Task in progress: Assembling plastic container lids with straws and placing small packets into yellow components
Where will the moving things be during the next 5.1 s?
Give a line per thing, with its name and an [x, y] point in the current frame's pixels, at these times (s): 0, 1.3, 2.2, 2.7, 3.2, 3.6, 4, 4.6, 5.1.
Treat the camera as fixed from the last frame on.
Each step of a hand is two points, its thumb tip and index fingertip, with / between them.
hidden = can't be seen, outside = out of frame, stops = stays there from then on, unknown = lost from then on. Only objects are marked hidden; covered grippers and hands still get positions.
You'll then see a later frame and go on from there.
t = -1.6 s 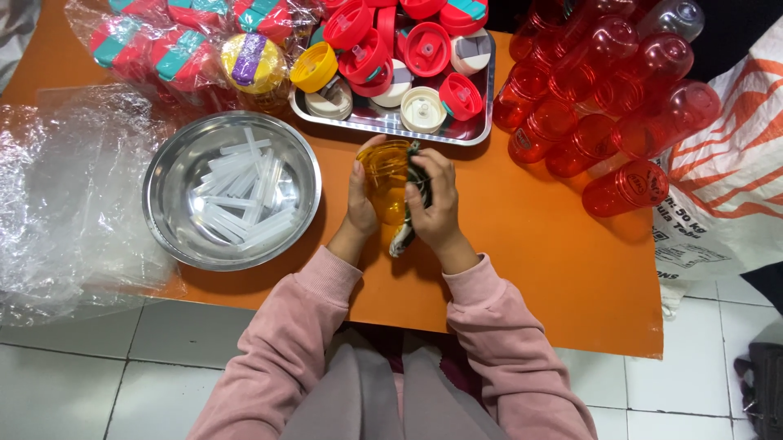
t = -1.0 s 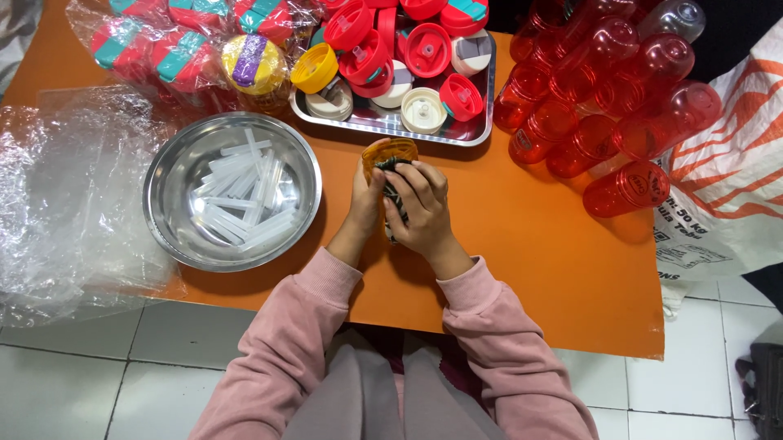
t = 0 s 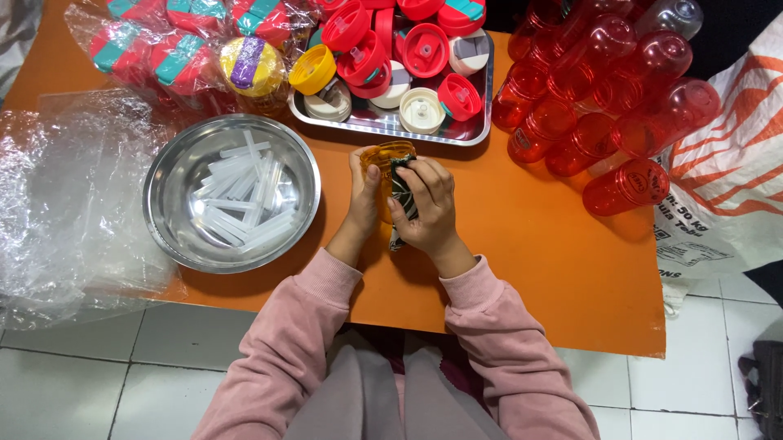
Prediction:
green and white patterned cloth: [403, 199] [418, 205] [406, 206] [414, 210] [405, 206] [402, 206] [401, 205] [409, 213] [409, 216]
left hand: [375, 166]/[377, 148] [368, 171]/[395, 141] [381, 165]/[389, 141] [364, 171]/[395, 140] [362, 168]/[387, 135] [361, 164]/[384, 138] [356, 162]/[373, 134] [360, 171]/[383, 143] [360, 170]/[381, 141]
right hand: [389, 199]/[398, 169] [432, 177]/[426, 161] [405, 191]/[400, 174] [419, 185]/[416, 169] [404, 191]/[401, 165] [402, 191]/[403, 164] [408, 185]/[414, 156] [417, 183]/[418, 158] [407, 189]/[412, 173]

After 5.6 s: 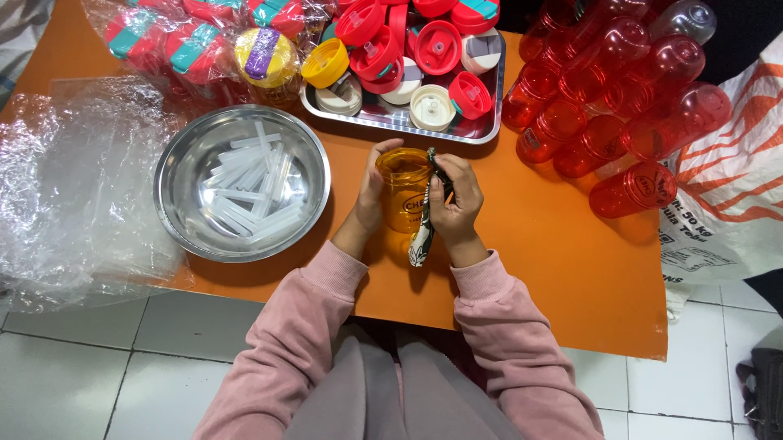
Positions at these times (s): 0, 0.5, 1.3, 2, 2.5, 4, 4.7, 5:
amber plastic bottle: [404, 187] [407, 176] [400, 177] [401, 178] [406, 193] [398, 179] [392, 154] [409, 162]
green and white patterned cloth: [428, 210] [416, 205] [411, 209] [414, 208] [428, 218] [418, 170] [399, 216] [425, 207]
left hand: [371, 171]/[398, 144] [382, 156]/[403, 141] [389, 166]/[397, 131] [368, 157]/[393, 141] [388, 194]/[402, 139] [387, 159]/[404, 138] [415, 169]/[345, 130] [415, 178]/[367, 125]
right hand: [437, 177]/[436, 159] [424, 178]/[431, 162] [412, 182]/[420, 167] [418, 184]/[425, 165] [435, 186]/[438, 169] [427, 202]/[411, 169] [432, 175]/[423, 160] [462, 158]/[431, 155]

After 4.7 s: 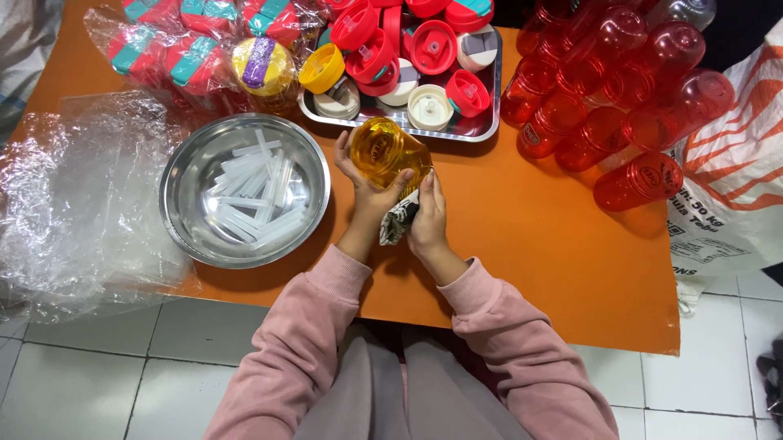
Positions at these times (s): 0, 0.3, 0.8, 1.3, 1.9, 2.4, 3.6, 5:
amber plastic bottle: [390, 155] [407, 163] [379, 151] [403, 159] [409, 173] stops
green and white patterned cloth: [399, 218] [423, 207] [417, 199] [455, 186] [451, 184] [437, 189] [437, 189] [476, 186]
left hand: [411, 170]/[341, 134] [412, 179]/[362, 128] [409, 165]/[336, 131] [429, 180]/[370, 129] [418, 171]/[394, 137] [366, 182]/[360, 160] [257, 202]/[242, 191] [370, 133]/[391, 130]
right hand: [429, 175]/[420, 161] [458, 157]/[427, 156] [435, 155]/[424, 184] [455, 161]/[465, 159] [453, 147]/[460, 157] [440, 151]/[440, 166] [290, 228]/[290, 211] [439, 196]/[452, 169]

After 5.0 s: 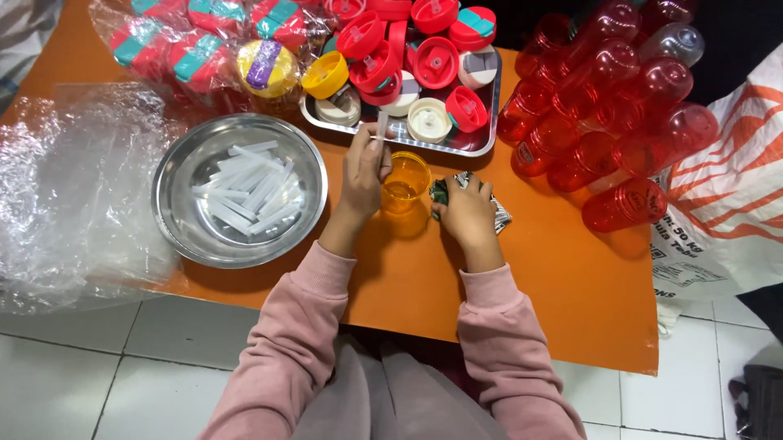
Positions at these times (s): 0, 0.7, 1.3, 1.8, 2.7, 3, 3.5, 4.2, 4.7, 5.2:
green and white patterned cloth: [471, 199] [484, 177] [436, 192] [439, 195] [443, 195] [461, 191] [467, 196] [460, 189] [477, 191] [442, 198]
translucent white straw: [380, 131] [433, 181] [430, 174] [434, 178] [450, 176] [447, 197] [454, 200] [450, 199] [461, 198] [411, 175]
left hand: [374, 140]/[394, 139] [427, 196]/[434, 159] [421, 189]/[431, 158] [419, 192]/[429, 174] [426, 198]/[431, 204] [435, 205]/[434, 221] [440, 202]/[437, 230] [438, 203]/[434, 224] [436, 207]/[426, 227] [381, 191]/[410, 185]
right hand: [434, 207]/[448, 181] [506, 184]/[509, 161] [439, 198]/[422, 181] [443, 197]/[423, 182] [437, 196]/[432, 183] [468, 186]/[462, 171] [474, 188]/[475, 176] [468, 184]/[468, 167] [488, 183]/[491, 172] [433, 194]/[433, 187]

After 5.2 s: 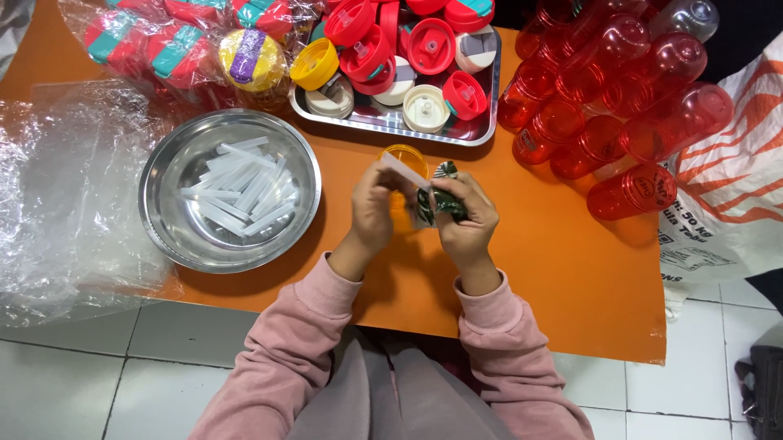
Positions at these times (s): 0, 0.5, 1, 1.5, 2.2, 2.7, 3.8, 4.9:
green and white patterned cloth: [440, 196] [451, 198] [445, 187] [441, 189] [462, 189] [457, 190] [430, 199] [449, 193]
translucent white straw: [406, 172] [425, 161] [446, 171] [448, 174] [441, 191] [435, 195] [440, 178] [432, 192]
left hand: [375, 191]/[406, 182] [424, 181]/[428, 168] [428, 191]/[434, 180] [428, 193]/[433, 185] [433, 200]/[433, 193] [420, 202]/[421, 219] [415, 194]/[410, 208] [422, 196]/[422, 204]
right hand: [430, 191]/[431, 184] [450, 193]/[463, 178] [448, 182]/[447, 169] [441, 184]/[439, 170] [467, 177]/[472, 167] [457, 184]/[456, 171] [422, 195]/[421, 183] [448, 186]/[448, 174]

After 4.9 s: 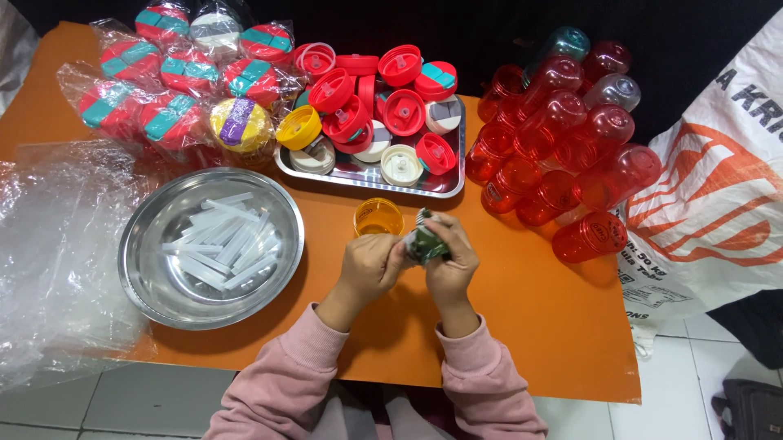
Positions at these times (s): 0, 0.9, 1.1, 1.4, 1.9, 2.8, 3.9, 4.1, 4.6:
green and white patterned cloth: [426, 241] [425, 241] [428, 242] [409, 248] [443, 237] [428, 243] [420, 237] [420, 237] hidden
translucent white straw: [410, 240] [409, 242] [412, 240] [417, 225] [423, 247] [409, 260] stops
left hand: [401, 244]/[401, 252] [393, 246]/[386, 268] [402, 245]/[400, 249] [392, 238]/[388, 254] [418, 248]/[404, 266] [356, 223]/[367, 233] [334, 180]/[314, 160] [329, 170]/[304, 152] [336, 177]/[302, 150]
right hand: [425, 234]/[424, 224] [427, 232]/[426, 224] [433, 230]/[433, 222] [399, 247]/[402, 235] [435, 225]/[439, 202] [435, 236]/[414, 216] [382, 192]/[376, 175] [344, 161]/[333, 150] [323, 154]/[317, 152]

